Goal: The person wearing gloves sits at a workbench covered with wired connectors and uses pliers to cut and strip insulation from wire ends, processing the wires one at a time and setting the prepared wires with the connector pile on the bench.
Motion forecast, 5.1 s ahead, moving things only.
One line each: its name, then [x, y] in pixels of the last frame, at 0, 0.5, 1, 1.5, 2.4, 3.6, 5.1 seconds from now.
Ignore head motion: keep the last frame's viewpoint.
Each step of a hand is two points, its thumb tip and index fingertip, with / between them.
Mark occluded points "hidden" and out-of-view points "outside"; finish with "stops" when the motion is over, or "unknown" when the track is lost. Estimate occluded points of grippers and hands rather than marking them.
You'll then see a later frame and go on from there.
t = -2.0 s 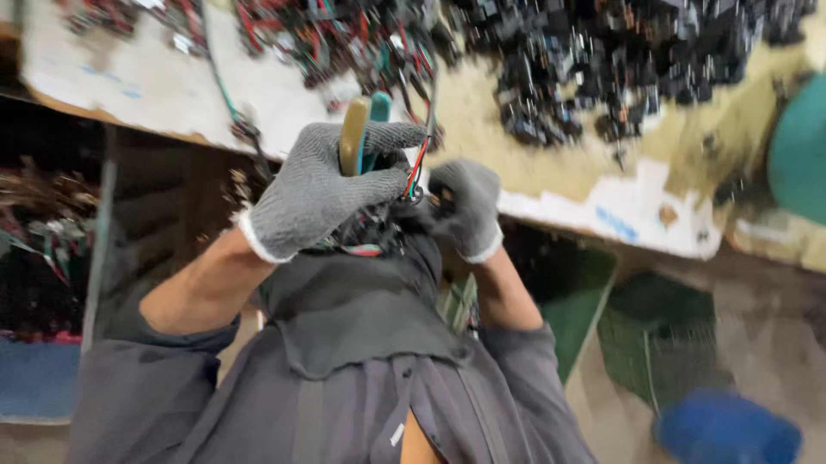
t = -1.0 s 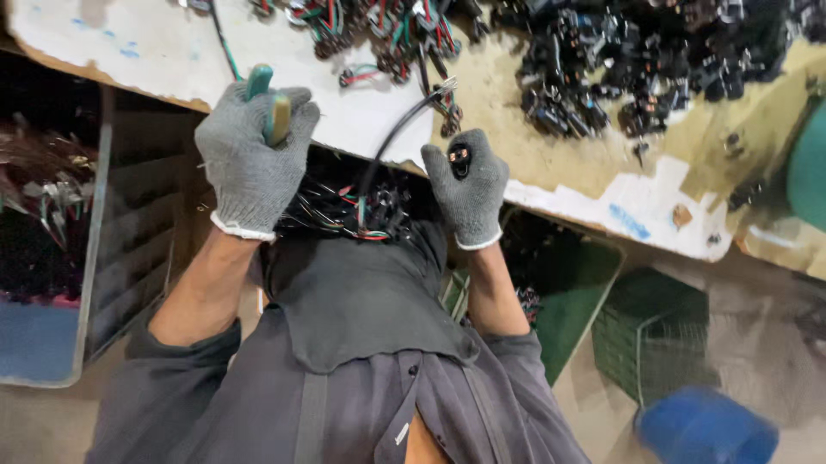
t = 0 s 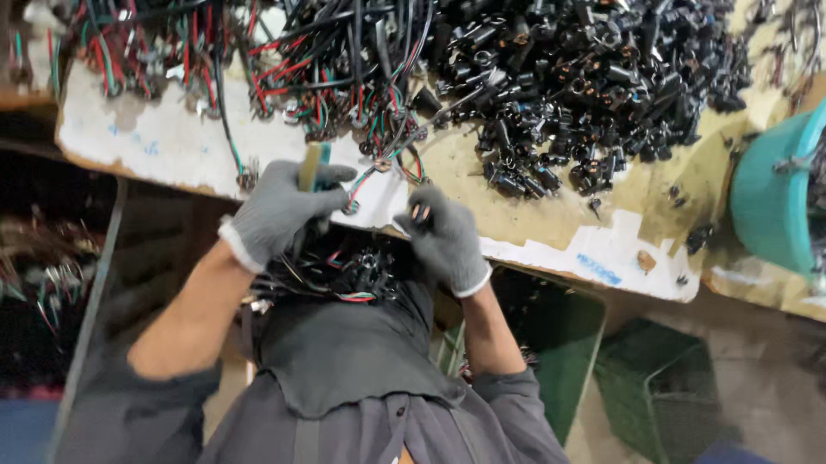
pliers with teal and yellow handles: [314, 174] [366, 223] [407, 338] [335, 186] [368, 219] [281, 201] [347, 190]
black ignition switch barrel: [421, 214] [401, 251] hidden hidden hidden hidden hidden
black cable with colored wires: [419, 131] [415, 177] [285, 246] hidden hidden hidden hidden
black cable with colored wires: hidden hidden hidden [412, 149] [416, 165] [413, 200] hidden
black ignition switch barrel: hidden hidden hidden hidden [411, 252] [410, 280] hidden
left hand: [352, 197]/[358, 179] [382, 245]/[393, 223] [422, 330]/[420, 317] [348, 199]/[346, 193] [395, 238]/[401, 208] [347, 218]/[345, 224] [368, 211]/[359, 198]
right hand: [392, 217]/[412, 202] [366, 267]/[371, 224] [352, 325]/[350, 299] [478, 131]/[510, 123] [382, 278]/[401, 226] [374, 290]/[393, 261] [416, 94]/[430, 81]

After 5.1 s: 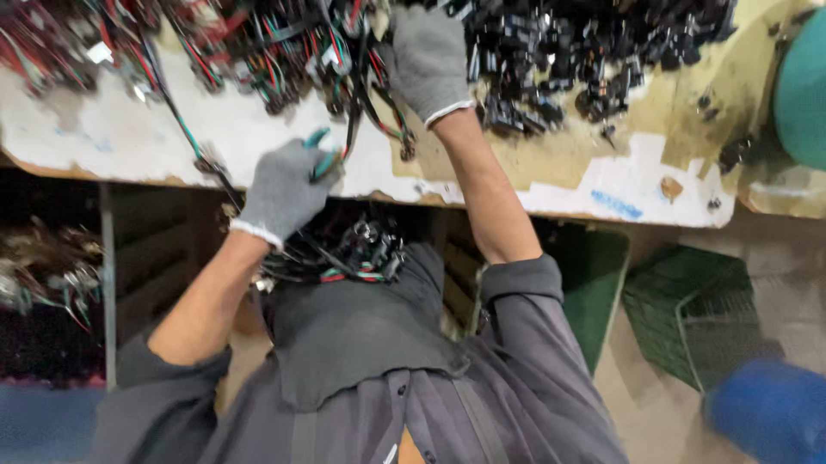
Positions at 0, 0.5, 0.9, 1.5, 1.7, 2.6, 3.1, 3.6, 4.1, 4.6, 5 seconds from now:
pliers with teal and yellow handles: [320, 155] [319, 154] [327, 184] [345, 341] [426, 169] [396, 146] [344, 135] [347, 132] [348, 200] [225, 238] [421, 219]
black cable with colored wires: [356, 103] [345, 108] [393, 143] [314, 194] [240, 226] hidden hidden hidden hidden hidden hidden
black ignition switch barrel: hidden [447, 113] [393, 227] hidden hidden hidden hidden hidden hidden hidden hidden
black ignition switch barrel: hidden hidden hidden hidden hidden [502, 137] [479, 164] [427, 193] [400, 233] hidden hidden
black cable with colored wires: hidden hidden hidden hidden hidden [363, 96] [372, 111] [382, 128] [394, 148] [396, 177] [293, 198]
left hand: [347, 174]/[335, 161] [312, 176]/[329, 155] [356, 214]/[361, 185] [375, 354]/[392, 324] [441, 194]/[434, 166] [404, 175]/[388, 158] [363, 143]/[347, 125] [368, 157]/[366, 123] [383, 227]/[386, 193] [336, 262]/[342, 233] [416, 241]/[420, 226]
right hand: [376, 28]/[388, 8] [443, 111]/[431, 98] [359, 250]/[372, 197] [358, 280]/[362, 261] [354, 299]/[358, 270] [485, 152]/[509, 132] [499, 162]/[463, 160] [407, 199]/[413, 189] [373, 275]/[374, 201] [360, 273]/[374, 241] [361, 286]/[354, 264]

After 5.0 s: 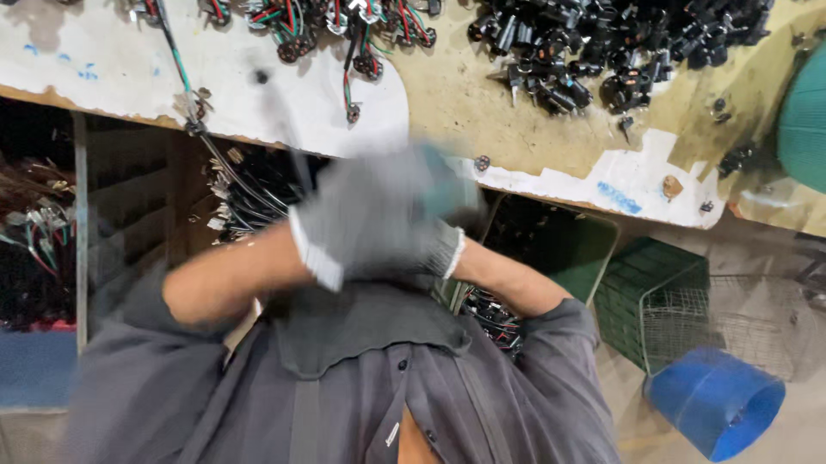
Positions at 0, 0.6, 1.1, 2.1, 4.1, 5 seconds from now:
pliers with teal and yellow handles: [441, 191] [314, 123] [314, 118] [363, 172] hidden [318, 102]
black cable with colored wires: hidden [342, 46] [335, 50] [387, 113] hidden hidden
black ignition switch barrel: hidden [494, 13] [456, 132] [408, 199] hidden hidden
black ignition switch barrel: hidden hidden hidden hidden [530, 152] [430, 172]
left hand: [433, 213]/[438, 198] [312, 131]/[321, 121] [307, 136]/[330, 120] [382, 200]/[408, 179] outside [302, 125]/[323, 99]
right hand: [359, 253]/[353, 230] [479, 9]/outside [428, 107]/[443, 105] [385, 231]/[361, 179] [506, 123]/[506, 136] [400, 162]/[421, 157]

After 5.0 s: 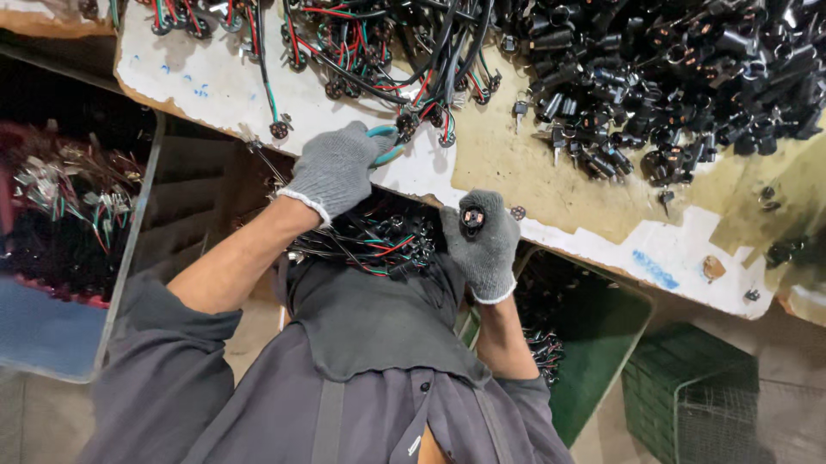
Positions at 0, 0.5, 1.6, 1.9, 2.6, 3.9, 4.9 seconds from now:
pliers with teal and yellow handles: [382, 144] [401, 183] [469, 298] [203, 85] [228, 118] [392, 158] [378, 171]
black ignition switch barrel: [472, 219] [441, 236] hidden hidden [439, 282] hidden hidden
black cable with colored wires: [436, 71] [449, 148] [440, 165] [459, 216] [416, 214] hidden hidden
black cable with colored wires: hidden hidden hidden hidden hidden [425, 83] [420, 133]
black ignition switch barrel: hidden hidden hidden hidden hidden [545, 20] [446, 224]
left hand: [364, 163]/[386, 143] [430, 214]/[439, 192] [470, 312]/[469, 302] [291, 95]/[295, 106] [269, 118]/[257, 112] [396, 173]/[395, 161] [415, 208]/[421, 180]
right hand: [446, 206]/[467, 204] [407, 263]/[432, 212] [419, 233]/[418, 205] [425, 276]/[422, 266] [427, 291]/[438, 277] [525, 23]/outside [410, 248]/[441, 208]

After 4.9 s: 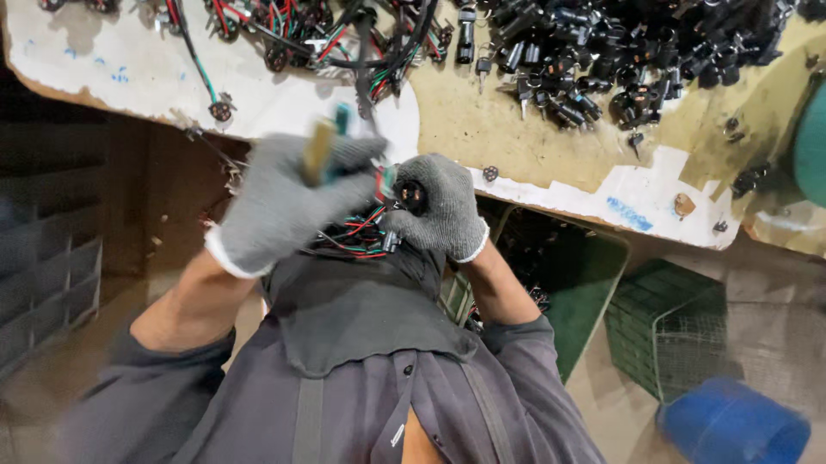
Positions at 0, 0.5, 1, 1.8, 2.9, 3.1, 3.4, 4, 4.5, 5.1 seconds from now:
pliers with teal and yellow handles: [325, 146] [200, 133] [380, 154] [349, 127] [260, 191] [394, 359] [336, 162] [329, 122] [336, 134] [317, 128]
black cable with colored wires: [365, 97] [392, 116] [234, 172] hidden hidden hidden hidden hidden hidden hidden
black cable with colored wires: hidden hidden hidden [407, 78] [386, 137] [339, 176] hidden hidden hidden hidden
black cable with colored wires: hidden hidden hidden hidden [378, 110] [378, 110] [378, 110] [371, 69] [388, 66] [371, 77]
black ignition switch barrel: hidden hidden hidden hidden hidden hidden hidden hidden [529, 68] [404, 190]
left hand: [372, 181]/[375, 150] [344, 185]/[330, 173] [397, 180]/[400, 166] [331, 142]/[342, 128] [350, 229]/[348, 208] [402, 355]/[422, 336] [367, 184]/[317, 179] [349, 136]/[346, 127] [325, 153]/[347, 130] [373, 164]/[379, 126]
right hand: [376, 224]/[403, 178] [370, 223]/[383, 200] [355, 284]/[355, 245] [492, 43]/[524, 21] [368, 244]/[370, 196] [365, 259]/[372, 242] [357, 282]/[374, 256] [501, 20]/[505, 8] [505, 70]/[542, 37] [394, 206]/[391, 165]

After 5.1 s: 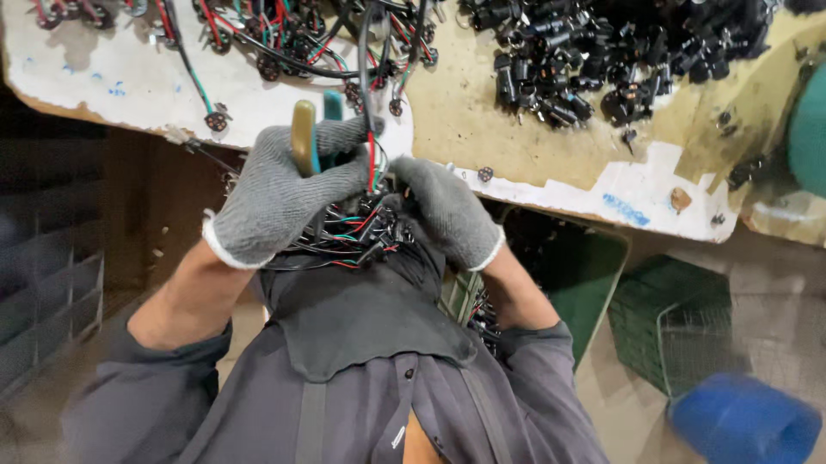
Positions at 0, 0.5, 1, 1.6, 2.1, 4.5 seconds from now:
pliers with teal and yellow handles: [315, 135] [380, 179] [382, 370] [352, 130] [361, 136] [381, 22]
black cable with colored wires: [365, 84] [415, 131] [293, 201] hidden hidden hidden
black ignition switch barrel: [403, 193] [420, 217] hidden hidden hidden hidden
black ignition switch barrel: hidden hidden hidden [500, 79] [502, 122] hidden
left hand: [370, 169]/[376, 131] [411, 201]/[420, 167] [402, 375]/[419, 345] [367, 146]/[363, 136] [347, 161]/[363, 141] [417, 34]/[374, 25]
right hand: [393, 209]/[388, 169] [390, 245]/[409, 197] [371, 272]/[367, 248] [488, 94]/[514, 86] [517, 128]/[510, 105] [468, 29]/outside

